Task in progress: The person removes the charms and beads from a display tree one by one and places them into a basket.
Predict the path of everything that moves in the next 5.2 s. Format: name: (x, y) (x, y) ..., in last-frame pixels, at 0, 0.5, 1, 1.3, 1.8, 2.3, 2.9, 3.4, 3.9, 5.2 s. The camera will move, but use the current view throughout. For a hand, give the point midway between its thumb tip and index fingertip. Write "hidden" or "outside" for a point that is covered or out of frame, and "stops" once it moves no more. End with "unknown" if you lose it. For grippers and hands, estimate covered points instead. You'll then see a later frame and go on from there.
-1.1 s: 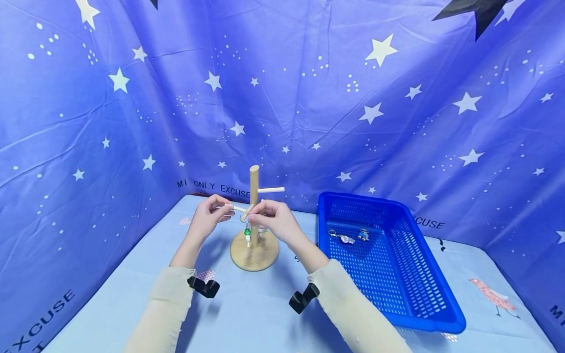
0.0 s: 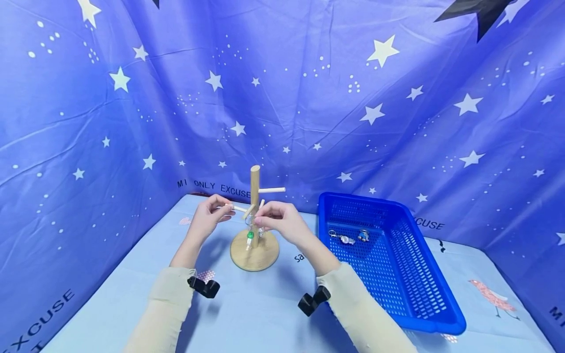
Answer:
green and white charm keychain: (251, 235) (270, 231) (296, 223) (314, 217) (333, 223) (342, 235) (354, 257) stops
right hand: (259, 220) (278, 215) (306, 208) (326, 203) (348, 207) (357, 225) (364, 251) (378, 251) (372, 236) (333, 204)

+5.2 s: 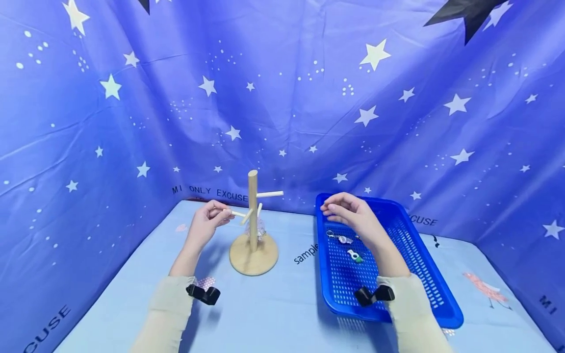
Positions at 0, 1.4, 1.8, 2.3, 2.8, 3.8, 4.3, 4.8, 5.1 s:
left hand: (232, 210) (253, 215) (244, 211) (235, 203) stops
right hand: (331, 206) (298, 217) (296, 219) (290, 220) (272, 215) (260, 232) stops

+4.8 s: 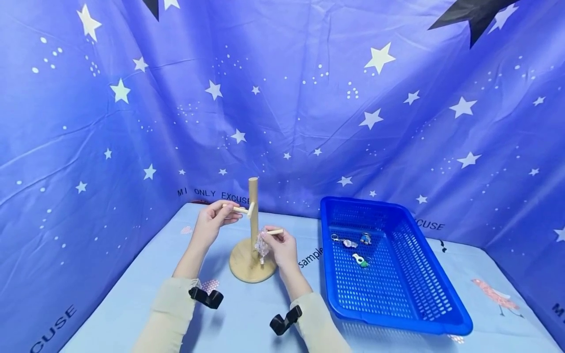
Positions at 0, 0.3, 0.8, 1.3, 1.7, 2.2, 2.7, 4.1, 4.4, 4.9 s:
purple bead bracelet with charm: (262, 248) (262, 247) (265, 247) (268, 244) (274, 243) (286, 240) (285, 238) (328, 239) (339, 240) (357, 228)
right hand: (267, 232) (267, 233) (270, 235) (277, 234) (284, 231) (295, 228) (297, 225) (344, 224) (354, 225) (373, 211)

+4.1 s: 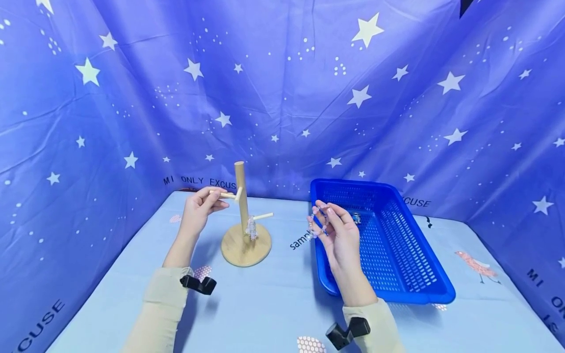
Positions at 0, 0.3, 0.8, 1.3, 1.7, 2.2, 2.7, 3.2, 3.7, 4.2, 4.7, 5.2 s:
purple bead bracelet with charm: (318, 223) (328, 223) (346, 211) (355, 194) (348, 212) (343, 247) (339, 249) stops
right hand: (333, 207) (344, 208) (362, 193) (364, 176) (349, 196) (338, 236) (339, 237) (341, 224) (337, 207) (321, 200) (299, 201) (287, 198)

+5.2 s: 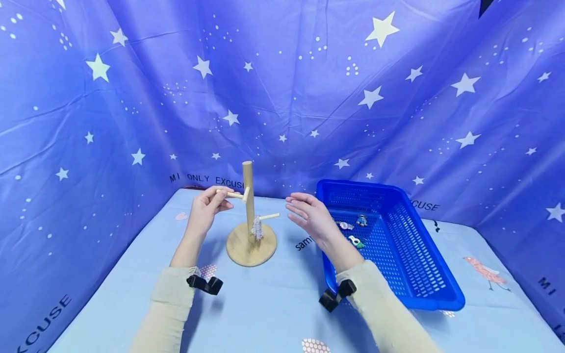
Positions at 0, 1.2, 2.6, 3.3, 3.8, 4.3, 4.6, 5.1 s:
pale blue bead bracelet: (259, 228) (259, 227) (283, 232) (299, 228) (326, 217) (346, 218) (358, 233) (372, 263)
right hand: (295, 199) (270, 227) (290, 222) (306, 218) (338, 213) (356, 211) (365, 227) (373, 256)

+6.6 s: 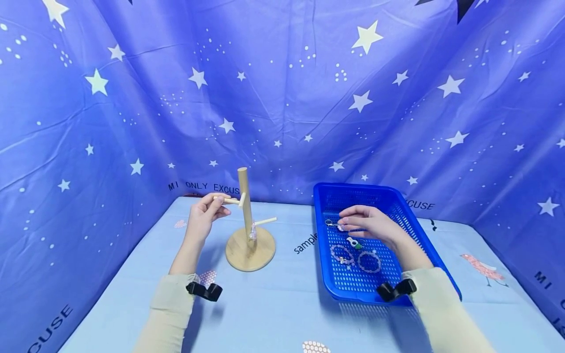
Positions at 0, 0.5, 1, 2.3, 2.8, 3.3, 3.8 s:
pale pink bead bracelet: (253, 233) (253, 233) (253, 233) (272, 227) (290, 224) (324, 234) (348, 262)
right hand: (346, 218) (313, 222) (266, 234) (284, 221) (300, 218) (340, 226) (353, 251)

